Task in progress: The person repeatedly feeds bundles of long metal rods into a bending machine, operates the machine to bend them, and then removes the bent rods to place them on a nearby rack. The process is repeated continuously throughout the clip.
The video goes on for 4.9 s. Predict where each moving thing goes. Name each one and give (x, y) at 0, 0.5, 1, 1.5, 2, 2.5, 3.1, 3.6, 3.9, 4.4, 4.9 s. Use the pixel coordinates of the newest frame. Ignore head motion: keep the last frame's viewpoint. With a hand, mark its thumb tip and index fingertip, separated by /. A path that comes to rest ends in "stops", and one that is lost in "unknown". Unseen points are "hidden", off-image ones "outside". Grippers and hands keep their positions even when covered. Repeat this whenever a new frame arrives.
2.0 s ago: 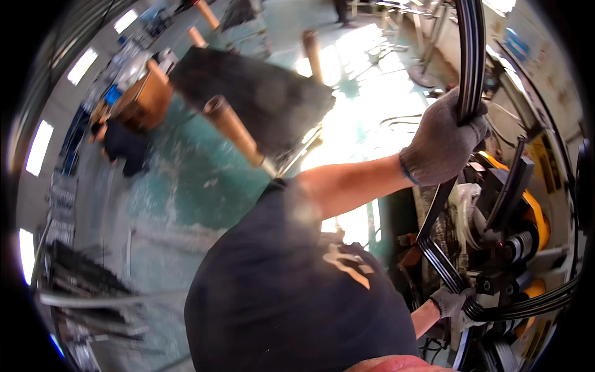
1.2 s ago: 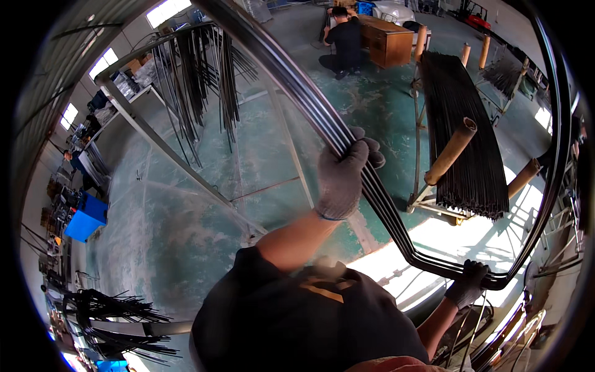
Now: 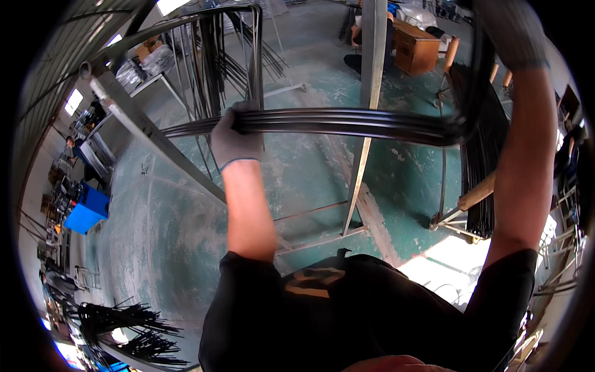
bundle of black metal rods: (480, 70) (272, 29) (272, 29) hidden hidden hidden hidden hidden hidden hidden hidden
bundle of black metal rods: hidden hidden hidden hidden hidden hidden hidden (520, 198) (517, 209) (527, 233) (522, 331)
left hand: (233, 108)/(238, 103) (207, 164)/(212, 156) (394, 224)/(389, 225) (520, 157)/(520, 155) (518, 165)/(517, 162) (514, 161)/(513, 160) (520, 165)/(519, 163) (521, 203)/(520, 204) (520, 203)/(520, 209) (531, 244)/(530, 245) unknown

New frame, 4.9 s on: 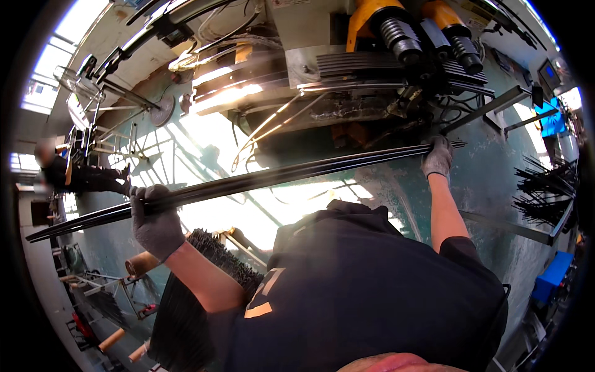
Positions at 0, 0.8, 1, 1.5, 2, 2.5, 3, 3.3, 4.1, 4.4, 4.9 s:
bundle of black metal rods: (274, 176) (340, 104) (346, 92) (344, 84) (346, 84) (350, 84) (344, 88) (343, 74) (340, 84) (300, 83) (231, 92)
left hand: (137, 199)/(138, 192) (173, 104)/(180, 100) (184, 102)/(192, 100) (224, 86)/(231, 83) (253, 73)/(264, 73) (220, 79)/(229, 74) (259, 76)/(263, 73) (227, 80)/(234, 76) (276, 67)/(288, 67) (219, 97)/(233, 89) (140, 135)/(149, 125)
right hand: (430, 146)/(433, 142) (441, 91)/(442, 95) (451, 75)/(446, 73) (444, 65)/(435, 62) (440, 66)/(434, 66) (432, 64)/(428, 73) (444, 75)/(435, 77) (438, 120)/(432, 122) (393, 128)/(394, 123) (391, 128)/(387, 135) (354, 163)/(356, 171)

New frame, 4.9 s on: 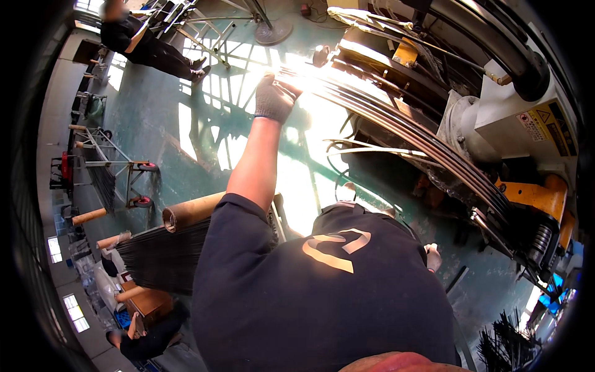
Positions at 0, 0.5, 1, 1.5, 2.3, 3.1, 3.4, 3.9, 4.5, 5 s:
bundle of black metal rods: (423, 139) (427, 142) (475, 176) (490, 195) (524, 225) stops
left hand: (269, 70)/(290, 67) (280, 63)/(294, 59) (264, 60)/(285, 57) (266, 50)/(293, 52) (335, 180)/(339, 172) (376, 184)/(372, 184) (363, 205)/(358, 204) (380, 217)/(379, 213) (434, 187)/(433, 183) (545, 202)/(549, 194)
right hand: (430, 245)/(426, 252) (435, 247)/(429, 254) (426, 242)/(426, 242) (426, 247)/(426, 248) (440, 236)/(437, 236) (429, 264)/(427, 266) (423, 267)/(421, 269) (437, 265)/(434, 265) (469, 261)/(466, 262) (521, 253)/(524, 247)

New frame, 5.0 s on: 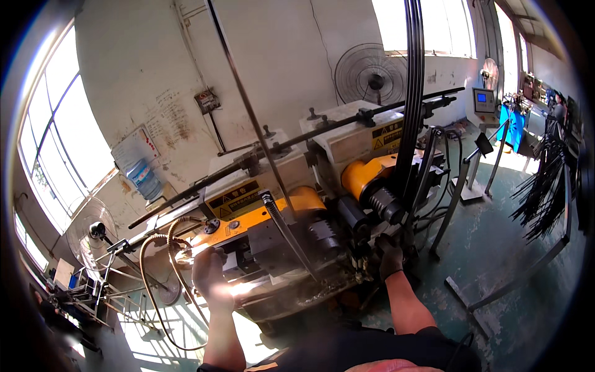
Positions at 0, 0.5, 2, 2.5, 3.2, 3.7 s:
left hand: (215, 254)/(215, 248) (249, 180)/(245, 171) (277, 133)/(271, 134) (278, 132)/(264, 127) (277, 126)/(261, 122) (281, 122)/(266, 119)
right hand: (382, 240)/(382, 234) (374, 221)/(370, 217) (367, 218)/(366, 216) (367, 221)/(365, 220) stops

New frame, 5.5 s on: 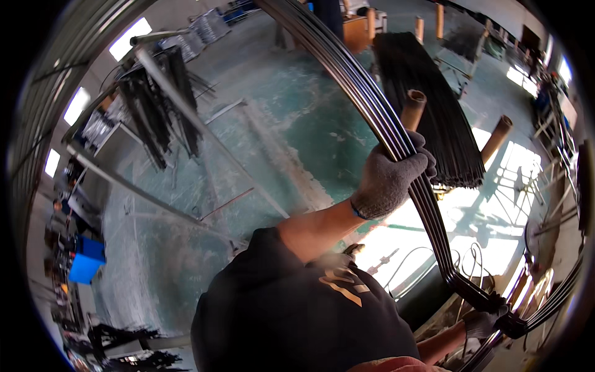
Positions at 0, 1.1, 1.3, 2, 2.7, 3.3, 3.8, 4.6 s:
bundle of black metal rods: (476, 298) (128, 71) (150, 74) (150, 74) hidden hidden hidden hidden
left hand: (421, 156)/(419, 139) (145, 143)/(146, 136) (146, 159)/(149, 153) (282, 190)/(284, 189) (433, 101)/(434, 100) (429, 94)/(428, 95) stops
right hand: (507, 306)/(506, 300) (119, 73)/(122, 68) (127, 131)/(127, 114) (423, 180)/(430, 177) (467, 174)/(481, 175) (464, 168)/(478, 168) (466, 165)/(479, 164) (468, 169)/(477, 169)

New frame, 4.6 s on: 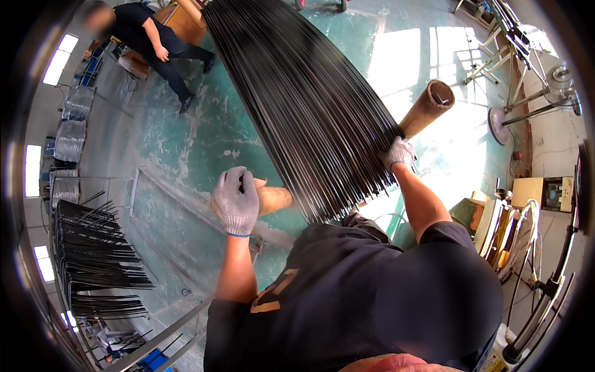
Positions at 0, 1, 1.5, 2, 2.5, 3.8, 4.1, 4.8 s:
bundle of black metal rods: hidden hidden hidden hidden hidden (376, 304) (415, 343) (436, 365)
left hand: (247, 173)/(245, 171) (247, 174)/(247, 171) (246, 170)/(245, 169) (246, 173)/(244, 169) (244, 172)/(243, 170) (399, 155)/(406, 158) (466, 298)/(469, 294) (515, 276)/(510, 282)
right hand: (382, 154)/(398, 144) (390, 152)/(398, 149) (390, 152)/(394, 148) (382, 155)/(379, 157) (372, 154)/(374, 159) outside outside outside

